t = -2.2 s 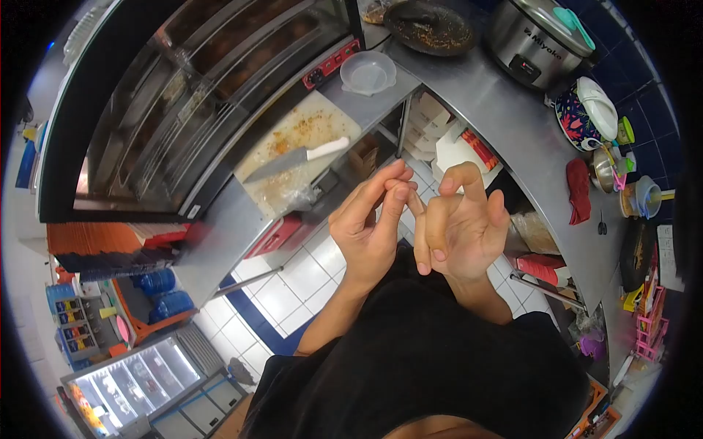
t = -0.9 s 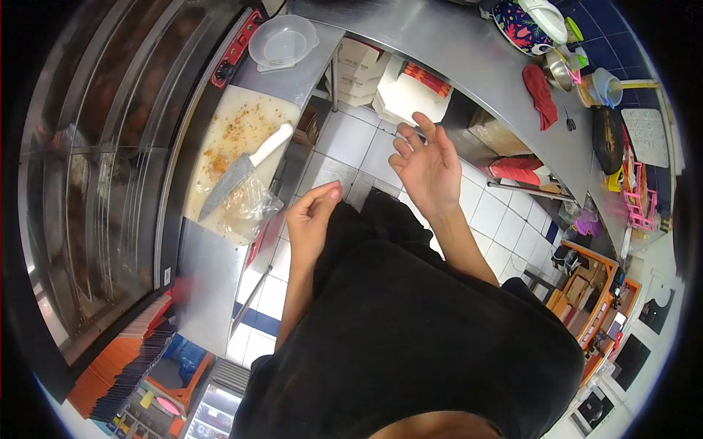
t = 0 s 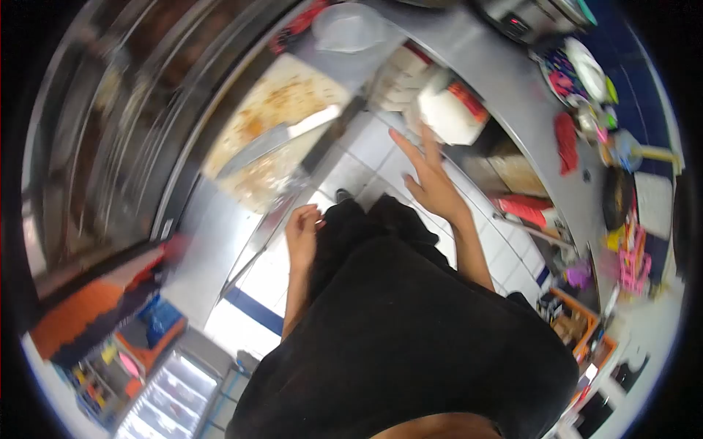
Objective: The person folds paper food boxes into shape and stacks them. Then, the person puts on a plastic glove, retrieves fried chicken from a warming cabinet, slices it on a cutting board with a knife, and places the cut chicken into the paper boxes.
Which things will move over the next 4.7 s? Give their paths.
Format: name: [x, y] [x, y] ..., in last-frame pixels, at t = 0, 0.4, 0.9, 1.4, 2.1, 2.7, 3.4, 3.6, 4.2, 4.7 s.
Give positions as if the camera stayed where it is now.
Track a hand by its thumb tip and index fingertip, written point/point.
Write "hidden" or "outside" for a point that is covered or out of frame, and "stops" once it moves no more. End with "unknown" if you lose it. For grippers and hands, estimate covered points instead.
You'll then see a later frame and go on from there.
white-handled kitchen knife: [277, 137] [277, 137] [277, 137] [277, 137] [277, 137] [277, 137] [277, 137] [277, 137] [277, 137] [254, 151]
sliding glass cabinet door: [170, 55] [170, 55] [170, 55] [170, 55] [170, 55] outside [109, 104] [106, 130] stops
left hand: [312, 210]/[315, 206] [270, 199]/[286, 197] [217, 187]/[223, 180] [239, 124]/[240, 94] [231, 66]/[217, 71] [233, 80]/[224, 88] unknown
right hand: [412, 172]/[397, 133] [377, 170]/[379, 167] [539, 331]/[560, 377] [275, 119]/[268, 100] [331, 132]/[330, 125] outside [224, 13]/outside [255, 16]/[247, 7] [297, 26]/[291, 24] [302, 137]/[290, 124]

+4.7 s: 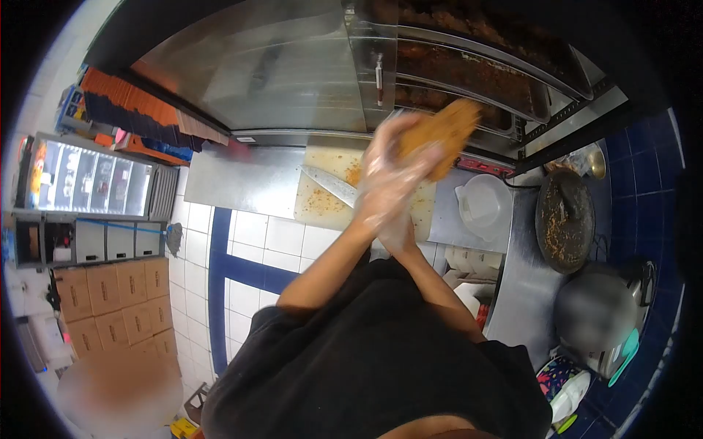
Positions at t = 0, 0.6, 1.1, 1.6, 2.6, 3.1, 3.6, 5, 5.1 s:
white-handled kitchen knife: [343, 191] [399, 212] [416, 222] [387, 225] [378, 221] [372, 219] [392, 225] [388, 214] [375, 210]
fried chicken fillet: [448, 126] [328, 187] [359, 195] [388, 193] stops
fried chicken fillet: [423, 150] [316, 192] [307, 195] [311, 191] [311, 191] [311, 191] [311, 191] [343, 198] [344, 200]
left hand: [441, 150]/[415, 119] [328, 209]/[316, 183] [352, 205]/[345, 192] [394, 176]/[389, 167] [418, 176]/[412, 175] [408, 176]/[400, 175] [430, 184]/[424, 182] [342, 212]/[345, 185] [342, 211]/[346, 186]
right hand: [373, 223]/[379, 208] [420, 258]/[431, 246] [408, 276]/[421, 275] [383, 252]/[385, 258] [374, 244]/[380, 251] [367, 244]/[372, 252] [385, 248]/[389, 257] [387, 251]/[392, 259] [379, 250]/[383, 258]

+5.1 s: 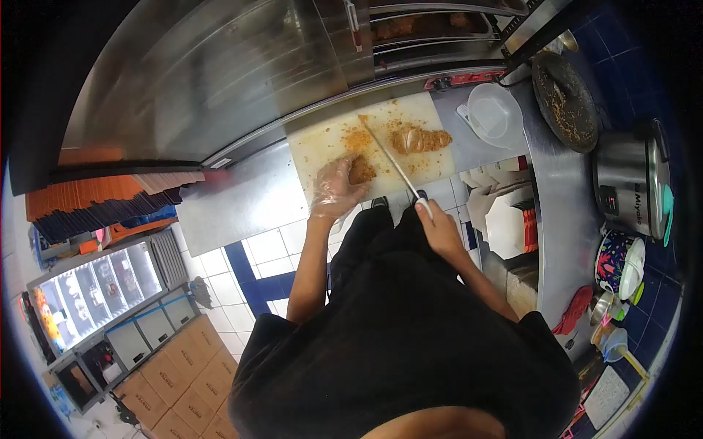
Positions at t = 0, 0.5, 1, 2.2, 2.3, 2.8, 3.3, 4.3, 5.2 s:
white-handled kitchen knife: [395, 166] [364, 185] [356, 188] [373, 182] [378, 181] [379, 182] [374, 186] [381, 153] [358, 125]
sliding glass cabinet door: [231, 71] [231, 71] [231, 71] [231, 71] [231, 71] [231, 71] [231, 71] [231, 71] outside
left hand: [361, 183]/[353, 156] [361, 121]/[352, 128] [348, 131]/[343, 133] [364, 119]/[358, 121] [368, 117]/[363, 120] [378, 126]/[372, 127] [374, 128]/[368, 129] [353, 63]/[337, 48] [536, 53]/[536, 22]
right hand: [420, 205]/[426, 211] [376, 210]/[386, 211] [367, 213]/[379, 215] [383, 202]/[392, 204] [388, 207]/[397, 209] [389, 205]/[399, 209] [383, 210]/[394, 215] [403, 165]/[408, 147] [474, 211]/[475, 200]

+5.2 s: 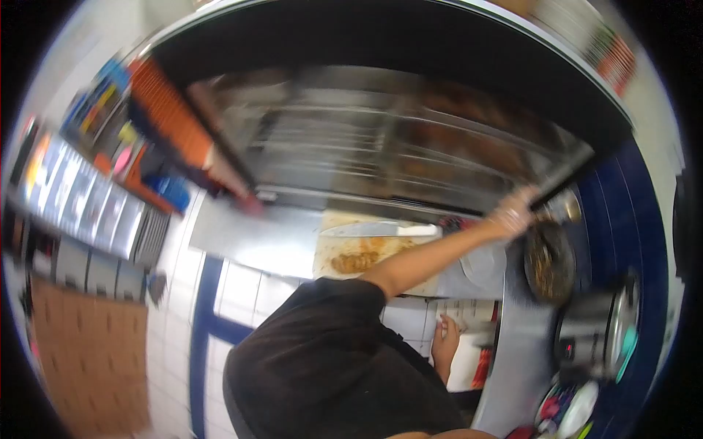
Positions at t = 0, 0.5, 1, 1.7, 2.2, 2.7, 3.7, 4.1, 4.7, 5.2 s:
blue and white paper food box: hidden hidden [135, 106] [130, 107] [126, 106] [133, 312] [462, 424] [514, 367] [528, 367] [528, 367]
blue and white paper food box: hidden hidden [149, 102] [141, 110] [139, 105] [130, 305] outside outside [520, 413] [525, 407]
left hand: [525, 210]/[534, 188] [277, 216]/[285, 202] [128, 144]/[133, 138] [130, 131]/[144, 123] [128, 126]/[137, 119] [144, 258]/[155, 235] [459, 408]/[469, 395] [508, 360]/[502, 349] [507, 353]/[502, 336] [444, 267]/[425, 245]
right hand: [439, 325]/[443, 317] [339, 250]/[341, 242] [134, 131]/[140, 124] [129, 135]/[133, 132] [120, 121]/[124, 113] [113, 294]/[121, 283] outside outside/[513, 437] [504, 413]/[509, 406] [536, 402]/[541, 399]

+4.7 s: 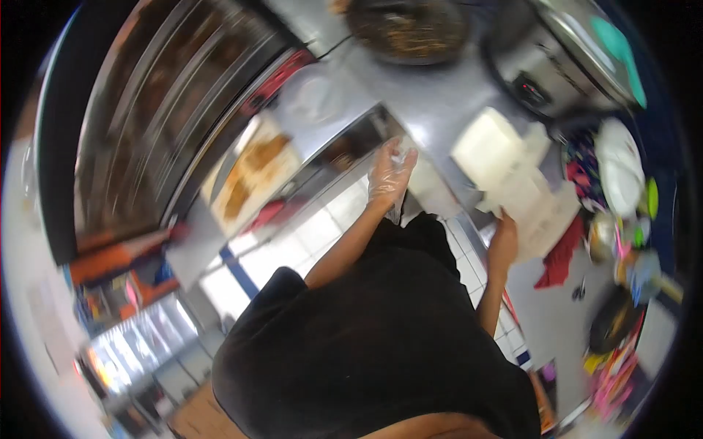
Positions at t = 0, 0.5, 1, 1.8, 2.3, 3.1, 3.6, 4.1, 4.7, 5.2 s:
fried chicken fillet: [266, 151] [272, 147] [259, 153] [486, 166] [475, 159] stops
fried chicken fillet: [236, 199] [236, 199] [236, 199] [236, 199] [236, 199] [236, 199] [237, 196] [228, 192] [535, 205] [502, 229]
left hand: [415, 155]/[396, 140] [288, 136]/[260, 138] [273, 143]/[262, 149] [492, 184]/[492, 166] [467, 168]/[464, 160] [267, 173]/[244, 180] [242, 183]/[235, 188] [218, 188]/[219, 185] [541, 218]/[534, 208] [476, 244]/[478, 214]
right hand: [501, 222]/[502, 209] [512, 196]/[519, 186] [459, 209]/[464, 199] [482, 190]/[465, 188] [488, 191]/[474, 186] [439, 201]/[434, 204] [416, 196]/[414, 194] [454, 230]/[450, 225] [485, 269]/[479, 259] [472, 239]/[473, 223]

